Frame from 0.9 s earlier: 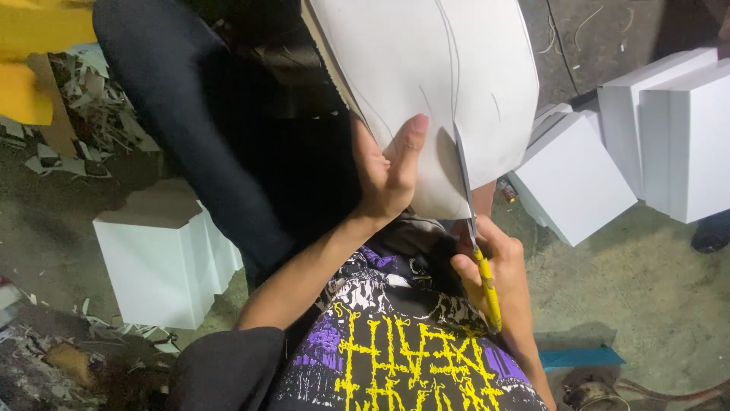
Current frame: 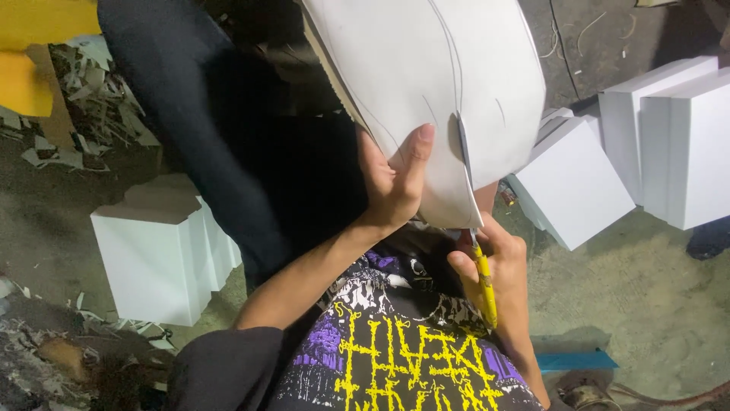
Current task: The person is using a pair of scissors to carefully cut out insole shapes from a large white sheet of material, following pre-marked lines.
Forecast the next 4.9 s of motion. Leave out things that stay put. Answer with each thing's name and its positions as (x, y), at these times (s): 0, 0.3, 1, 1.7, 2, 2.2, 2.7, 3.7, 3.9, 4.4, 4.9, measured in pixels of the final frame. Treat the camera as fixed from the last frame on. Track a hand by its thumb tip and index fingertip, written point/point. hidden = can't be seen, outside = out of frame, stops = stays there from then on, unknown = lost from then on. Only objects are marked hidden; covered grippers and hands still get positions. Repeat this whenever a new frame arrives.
yellow-handled scissors: (474, 228) (480, 215) (481, 215) (473, 216) (484, 211) (480, 212) (471, 214) (289, 7) outside outside outside
white sheet with insole outlines: (431, 91) (439, 99) (449, 106) (445, 107) (454, 103) (448, 106) (436, 112) outside outside outside outside
left hand: (443, 125)/(390, 79) (449, 143)/(409, 99) (441, 135)/(427, 108) (430, 122)/(420, 104) (446, 160)/(437, 138) (440, 161)/(428, 137) (418, 122)/(411, 100) outside outside outside outside
right hand: (447, 248)/(455, 236) (455, 247)/(455, 227) (468, 263)/(451, 218) (451, 274)/(449, 219) (459, 277)/(460, 223) (457, 274)/(461, 229) (453, 275)/(457, 237) (262, 104)/(305, 40) (180, 3)/outside outside outside

